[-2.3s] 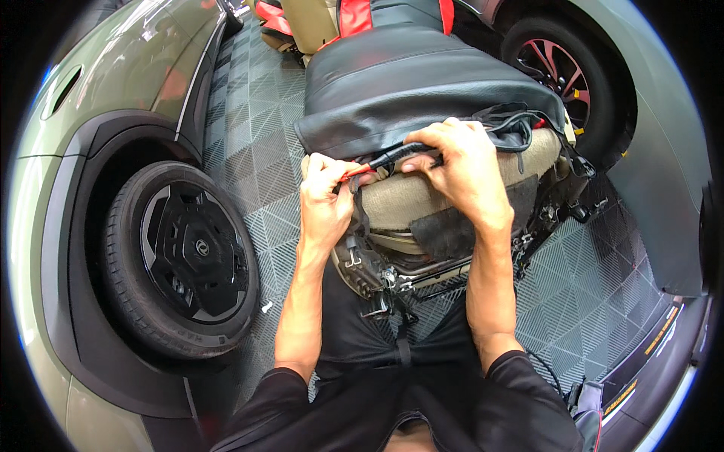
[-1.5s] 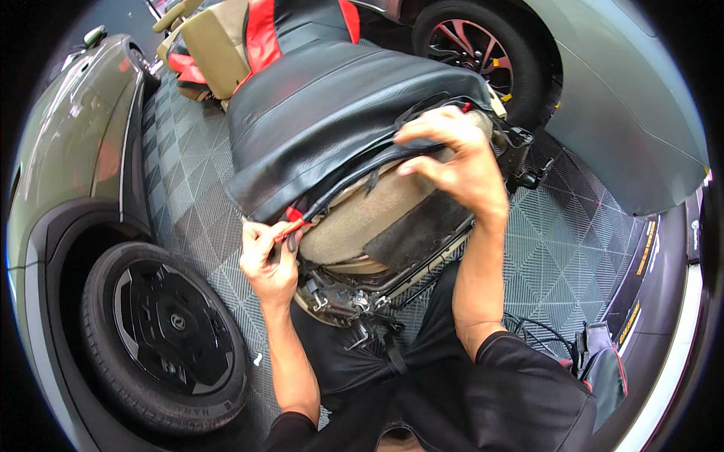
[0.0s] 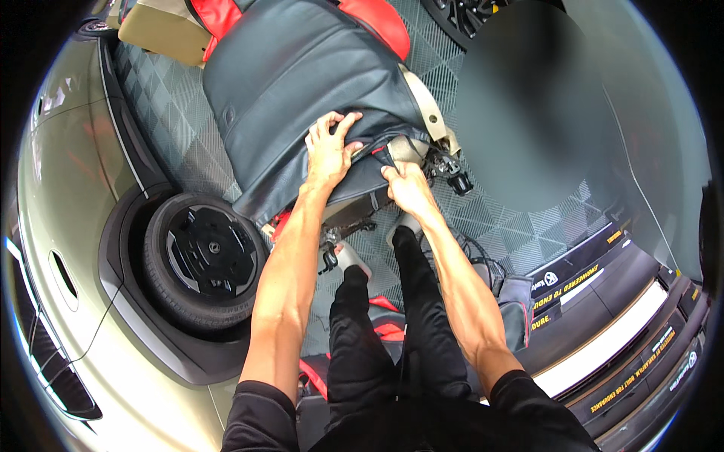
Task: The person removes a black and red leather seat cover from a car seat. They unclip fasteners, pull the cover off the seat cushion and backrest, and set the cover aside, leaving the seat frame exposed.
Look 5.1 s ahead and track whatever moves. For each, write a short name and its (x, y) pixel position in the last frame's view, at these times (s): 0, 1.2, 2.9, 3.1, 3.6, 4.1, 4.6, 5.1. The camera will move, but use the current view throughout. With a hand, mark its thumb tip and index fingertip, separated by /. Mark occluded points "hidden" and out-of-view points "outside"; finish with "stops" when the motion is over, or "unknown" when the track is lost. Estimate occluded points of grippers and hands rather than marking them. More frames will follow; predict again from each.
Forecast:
black and red leather seat cover: (311, 102) (321, 132) (323, 129) (317, 127) (325, 129) stops
left hand: (359, 146)/(357, 115) (383, 155)/(375, 157) (424, 140)/(415, 138) (413, 144)/(404, 140) (425, 143)/(419, 134) (423, 158)/(403, 139) (415, 162)/(401, 144) (418, 155)/(403, 136)
right hand: (384, 169)/(387, 180) (418, 143)/(438, 144) (411, 122)/(405, 121) (409, 127)/(403, 125) (412, 124)/(405, 126) (425, 132)/(400, 121) (417, 143)/(411, 136) (428, 140)/(430, 138)

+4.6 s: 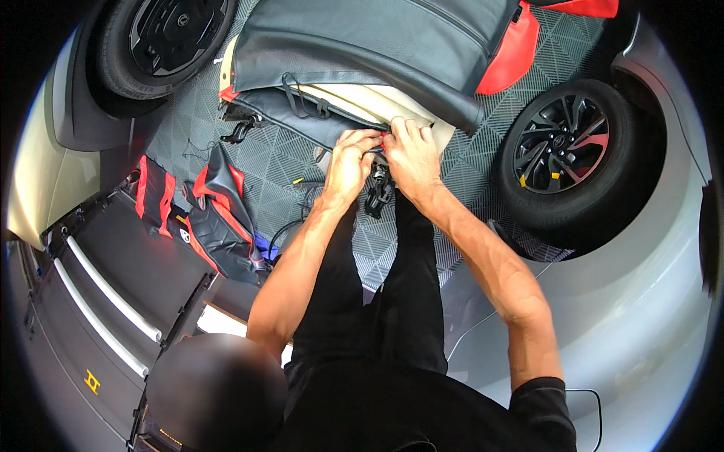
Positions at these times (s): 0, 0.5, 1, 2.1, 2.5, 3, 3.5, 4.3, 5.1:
car seat with metal frame: (351, 93) (351, 93) (351, 93) (351, 93) (351, 93) (351, 93) (351, 93) (351, 93) (367, 113)
black and red leather seat cover: (362, 62) (359, 59) (364, 60) (364, 73) (365, 79) (366, 78) (364, 84) (384, 91) (389, 76)
left hand: (369, 156)/(379, 137) (378, 155)/(388, 134) (375, 158)/(387, 140) (353, 167)/(377, 136) (368, 169)/(385, 139) (372, 167)/(387, 151) (365, 172)/(390, 143) (372, 192)/(394, 181) (297, 128)/(298, 135)
right hand: (388, 150)/(392, 141) (396, 156)/(399, 155) (400, 166)/(410, 166) (414, 174)/(420, 173) (415, 180)/(426, 181) (417, 175)/(422, 178) (422, 190)/(430, 195) (423, 215)/(436, 222) (410, 177)/(399, 174)

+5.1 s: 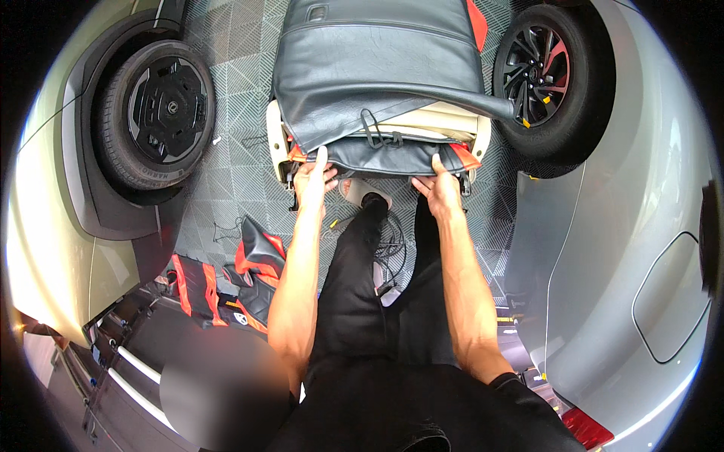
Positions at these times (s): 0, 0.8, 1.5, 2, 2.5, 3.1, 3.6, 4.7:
car seat with metal frame: (379, 107) (375, 115) (376, 115) (383, 132) (383, 124) (386, 149) (386, 158) (386, 158)
black and red leather seat cover: (379, 79) (376, 83) (378, 86) (390, 81) (389, 71) (409, 90) (442, 57) (517, 95)
left hand: (324, 150)/(325, 161) (311, 162)/(312, 163) (322, 157)/(321, 160) (324, 145)/(322, 144) (323, 146)/(323, 147) (324, 153)/(320, 147) (322, 155)/(309, 142) (347, 168)/(342, 168)
right hand: (436, 154)/(426, 160) (414, 162)/(410, 167) (425, 158)/(417, 166) (426, 146)/(413, 152) (425, 148)/(412, 156) (413, 179)/(403, 177) (377, 167)/(378, 170) (388, 165)/(393, 160)

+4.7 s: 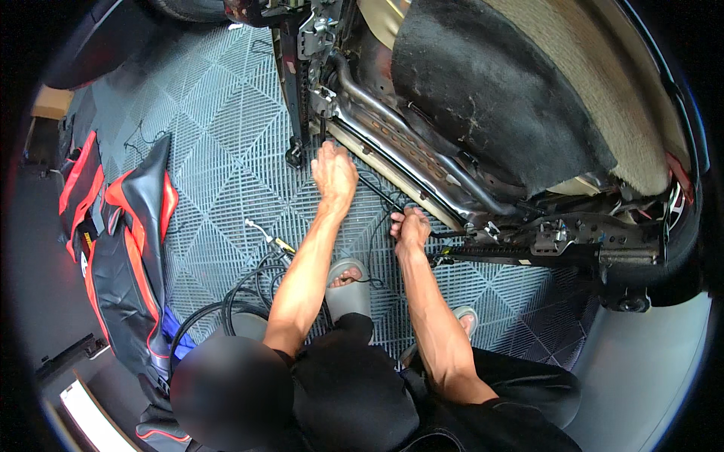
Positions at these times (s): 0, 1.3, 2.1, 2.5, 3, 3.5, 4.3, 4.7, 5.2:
left hand: (350, 160)/(344, 156) (255, 133)/(234, 129) (443, 217)/(442, 217) (439, 220)/(437, 216) (435, 229)/(442, 228) (432, 229)/(434, 229) (404, 217)/(402, 223) (411, 218)/(404, 226) (413, 216)/(412, 223)
right hand: (407, 206)/(413, 207) (375, 196)/(371, 195) (451, 256)/(444, 254) (473, 233)/(470, 229) (451, 229)/(452, 226) (459, 224)/(451, 219) (440, 212)/(450, 205) (449, 216)/(452, 214) (454, 221)/(455, 214)

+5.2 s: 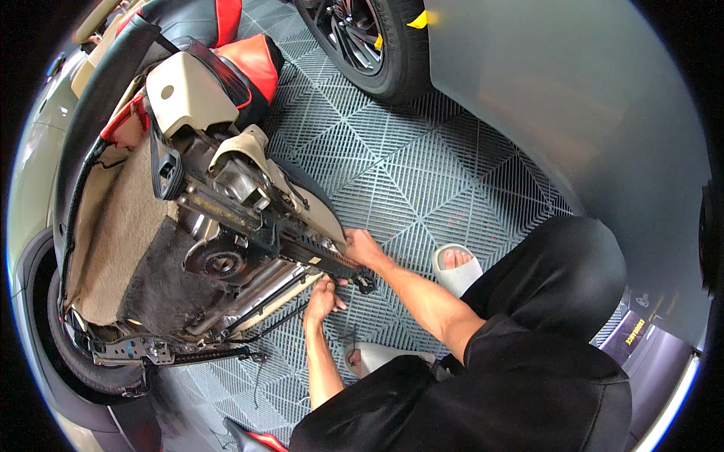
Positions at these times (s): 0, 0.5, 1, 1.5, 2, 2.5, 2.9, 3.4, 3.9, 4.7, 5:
thin black drawstring cord: (297, 195) (297, 195) (297, 195) (286, 194) (289, 149) (194, 71) (133, 65) hidden hidden hidden hidden
thin black elastic cord: (345, 337) (345, 337) (345, 337) (345, 337) (345, 337) hidden hidden hidden (340, 323) (357, 294) (342, 281)
left hand: (330, 282)/(340, 281) (312, 304)/(313, 291) (312, 305)/(312, 292) (313, 303)/(314, 293) (300, 313)/(301, 303) (295, 302)/(297, 292) (297, 305)/(297, 293) (295, 302)/(294, 291) (293, 317)/(290, 321) (344, 312)/(350, 313) (348, 300)/(352, 299)
right hand: (345, 243)/(341, 236) (338, 241)/(334, 238) (340, 239)/(336, 234) (284, 185)/(308, 200) (291, 90)/(284, 105) unknown

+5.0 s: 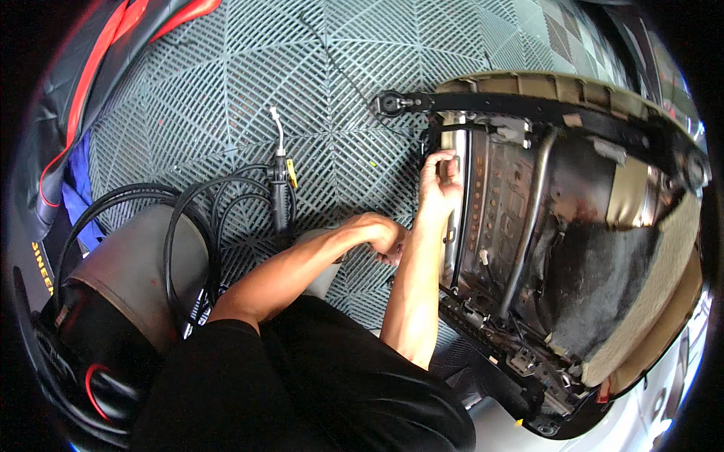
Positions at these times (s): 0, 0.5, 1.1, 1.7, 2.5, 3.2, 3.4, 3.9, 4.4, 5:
thin black elastic cord: (402, 243) (420, 179) (438, 233) (426, 220) (597, 437) (501, 215) (488, 198) (468, 186) (444, 189) (445, 201)
left hand: (393, 260)/(390, 260) (404, 186)/(410, 183) (443, 204)/(434, 166) (418, 172)/(425, 157) (640, 274)/(633, 277) (649, 238)/(674, 233) (635, 214)/(655, 211) (629, 261)/(635, 243) (580, 254)/(588, 249) (550, 217)/(558, 216)
right hand: (453, 162)/(455, 151) (458, 187)/(459, 173) (441, 251)/(445, 239) (459, 257)/(452, 248) (608, 438)/(613, 427) (408, 224)/(411, 223) (411, 207)/(406, 214) (407, 193)/(399, 198) (417, 188)/(416, 187) (426, 206)/(412, 211)

